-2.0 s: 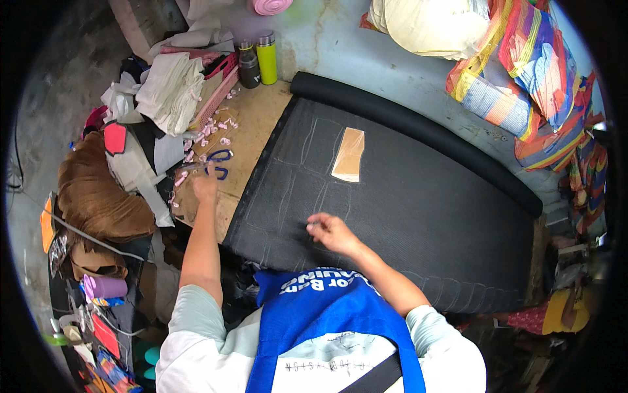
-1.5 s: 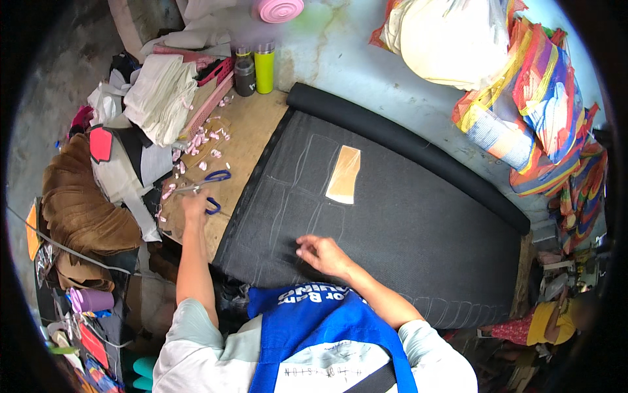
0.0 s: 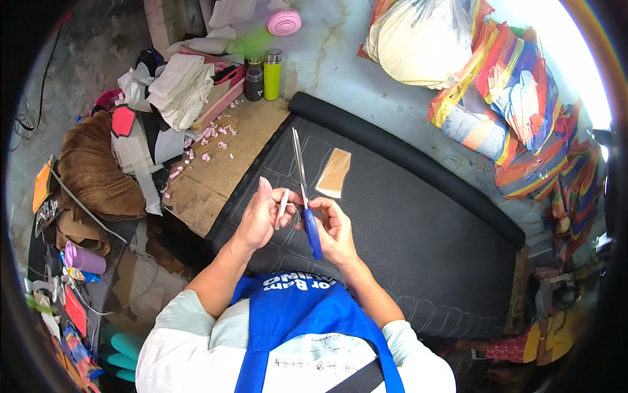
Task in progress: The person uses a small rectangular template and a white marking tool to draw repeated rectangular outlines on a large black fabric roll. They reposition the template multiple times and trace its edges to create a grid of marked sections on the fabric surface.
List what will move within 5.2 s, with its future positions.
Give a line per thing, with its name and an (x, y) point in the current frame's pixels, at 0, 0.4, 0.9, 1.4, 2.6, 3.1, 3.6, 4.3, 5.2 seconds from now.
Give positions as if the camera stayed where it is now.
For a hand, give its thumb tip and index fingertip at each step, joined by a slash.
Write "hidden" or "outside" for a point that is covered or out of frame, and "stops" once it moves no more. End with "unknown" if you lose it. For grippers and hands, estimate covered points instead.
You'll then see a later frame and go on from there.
blue-handled scissors: (305, 201) (309, 194) (296, 223) (297, 217) (283, 208) (210, 161) (202, 163) stops
tan rectangular template: (335, 173) (335, 173) (335, 173) (335, 173) (335, 173) (335, 173) (335, 173) (335, 171) (346, 238)
white marking pencil: (283, 204) (263, 184) (255, 176) (256, 181) (253, 205) (287, 213) (325, 220) (370, 263) (362, 249)
left hand: (254, 174)/(300, 202) (247, 160)/(278, 163) (247, 158)/(268, 155) (228, 155)/(268, 145) (267, 189)/(265, 193) (212, 163)/(204, 159) (334, 199)/(343, 216) (331, 181)/(318, 171) (322, 248)/(328, 227)
right hand: (308, 218)/(310, 205) (313, 225)/(316, 202) (292, 253)/(309, 222) (291, 242)/(313, 219) (276, 218)/(289, 217) (305, 234)/(310, 236) (323, 232)/(327, 220) (363, 258)/(363, 257) (348, 246)/(361, 238)

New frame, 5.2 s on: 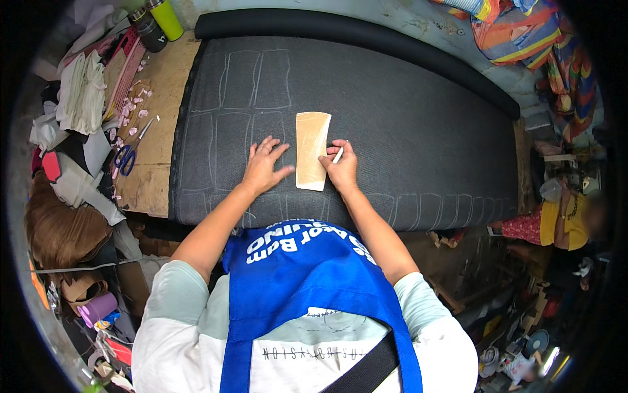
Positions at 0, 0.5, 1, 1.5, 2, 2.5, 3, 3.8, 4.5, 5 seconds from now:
tan rectangular template: (312, 150) (307, 150) (306, 149) (304, 147) (304, 147) (304, 147) (304, 147) (308, 72) (305, 64) (305, 64)
white marking pencil: (338, 155) (341, 140) (318, 161) (301, 161) (312, 111) (323, 179) (316, 189) (335, 110) (301, 81) (303, 57)
left hand: (291, 170)/(288, 144) (298, 182)/(294, 149) (298, 182)/(293, 149) (296, 190)/(294, 152) stops
right hand: (320, 157)/(332, 143) (331, 140)/(330, 136) (308, 162)/(307, 160) (294, 167)/(293, 165) (307, 110)/(310, 111) (320, 173)/(323, 175) (320, 192)/(321, 189) (330, 107)/(329, 108) (295, 87)/(297, 88) (297, 58)/(299, 60)

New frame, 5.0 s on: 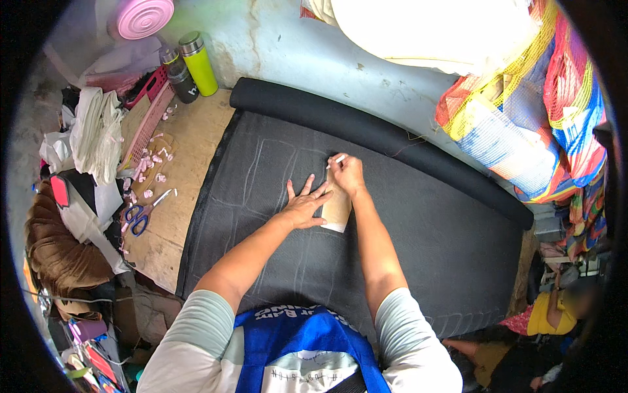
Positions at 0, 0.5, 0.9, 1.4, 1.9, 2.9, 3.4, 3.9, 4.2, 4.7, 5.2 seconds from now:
tan rectangular template: (338, 198) (338, 198) (338, 198) (344, 194) (366, 284) (354, 274) (354, 272) (354, 272) (354, 272) (354, 272) (371, 222)
white marking pencil: (338, 160) (373, 166) (341, 235) (382, 254) (385, 286) (364, 287) (350, 261) (383, 236) (370, 274) (358, 302) (371, 243)
left hand: (320, 226)/(329, 192) (320, 223)/(330, 193) (318, 221)/(328, 191) (333, 199)/(322, 177) (344, 274)/(351, 268) (328, 301)/(340, 266) (331, 297)/(340, 260) (330, 299)/(342, 267) (331, 298)/(343, 267) (330, 297)/(342, 266) (329, 298)/(334, 275)
right hand: (332, 160)/(333, 162) (366, 162)/(366, 165) (333, 233)/(334, 231) (379, 250)/(377, 249) (370, 287)/(382, 273) (357, 285)/(357, 282) (344, 263)/(346, 263) (376, 232)/(377, 231) (367, 270)/(368, 267) (353, 303)/(353, 300) (362, 252)/(369, 237)

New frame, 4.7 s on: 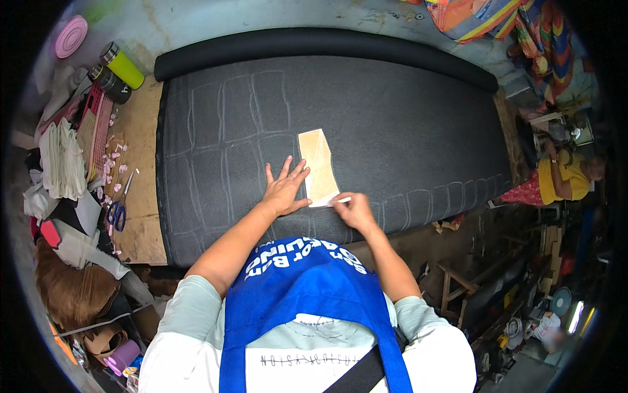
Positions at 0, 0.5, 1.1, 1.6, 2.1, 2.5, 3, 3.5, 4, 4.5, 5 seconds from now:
tan rectangular template: (318, 168) (315, 118) (303, 102) (306, 100) (306, 100) (306, 100) (306, 100) (320, 84) (352, 164) (354, 165) (364, 165)
white marking pencil: (339, 201) (325, 138) (329, 100) (296, 113) (299, 70) (323, 87) (320, 128) (322, 190) (378, 165) (366, 163) (341, 181)
left hand: (309, 205)/(307, 170) (307, 206)/(302, 181) (330, 155)/(312, 126) (329, 155)/(313, 130) (312, 126)/(308, 103) (308, 128)/(308, 100) (304, 125)/(307, 101) (312, 104)/(308, 101) (338, 176)/(334, 158) (340, 205)/(333, 167) (339, 203)/(332, 166)
right hand: (335, 204)/(335, 202) (320, 150)/(320, 132) (323, 99)/(321, 97) (296, 117)/(295, 117) (297, 69)/(300, 72) (320, 85)/(319, 85) (314, 126)/(314, 130) (308, 207)/(315, 188) (363, 176)/(371, 158) (360, 169)/(360, 160) (336, 185)/(335, 183)

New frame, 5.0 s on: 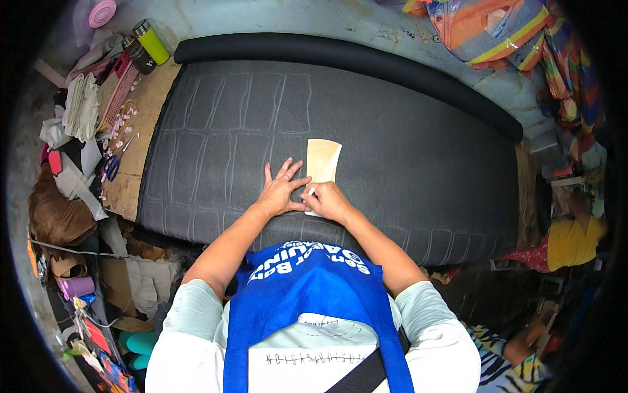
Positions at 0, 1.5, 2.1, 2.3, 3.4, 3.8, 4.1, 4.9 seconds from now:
tan rectangular template: (321, 173) (321, 173) (328, 105) (329, 104) (328, 107) (328, 107) (328, 107) (369, 170)
white marking pencil: (310, 193) (350, 225) (376, 196) (344, 132) (351, 80) (337, 119) (327, 140) (394, 179)
left hand: (305, 215)/(308, 176) (307, 213)/(312, 180) (314, 137)/(318, 109) (316, 138)/(320, 110) unknown
right hand: (303, 195)/(304, 194) (346, 224)/(348, 222) (372, 192)/(372, 190) (341, 131)/(340, 132) (344, 77)/(346, 81) (338, 113)/(341, 116) (323, 138)/(322, 139) (403, 183)/(396, 175)

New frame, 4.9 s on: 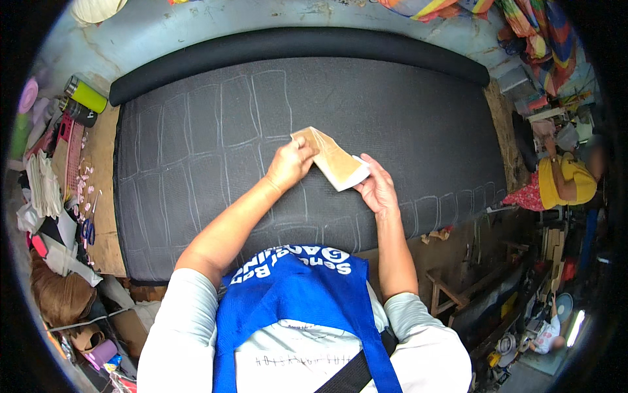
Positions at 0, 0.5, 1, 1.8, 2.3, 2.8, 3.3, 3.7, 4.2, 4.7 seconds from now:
tan rectangular template: (332, 159) (322, 174) (323, 176) (323, 176) (323, 176) (320, 161) (308, 102) stops
white marking pencil: (361, 161) (350, 188) (318, 207) (336, 128) (346, 218) (336, 178) (343, 103) (305, 124) (294, 64) (323, 81)
left hand: (309, 156)/(311, 150) (313, 212)/(308, 174) (312, 222)/(309, 178) (314, 215)/(312, 176) (314, 213)/(313, 176) (305, 196)/(299, 172) (323, 180)/(318, 158) (324, 159)/(317, 136) (309, 129)/(310, 108) (309, 129)/(308, 102)
right hand: (372, 163)/(363, 156) (343, 195)/(343, 185) (314, 210)/(314, 207) (331, 130)/(332, 131) (339, 218)/(341, 214) (329, 191)/(327, 175) (330, 104)/(329, 96) (303, 124)/(302, 124) (288, 67)/(290, 68) (319, 81)/(321, 82)

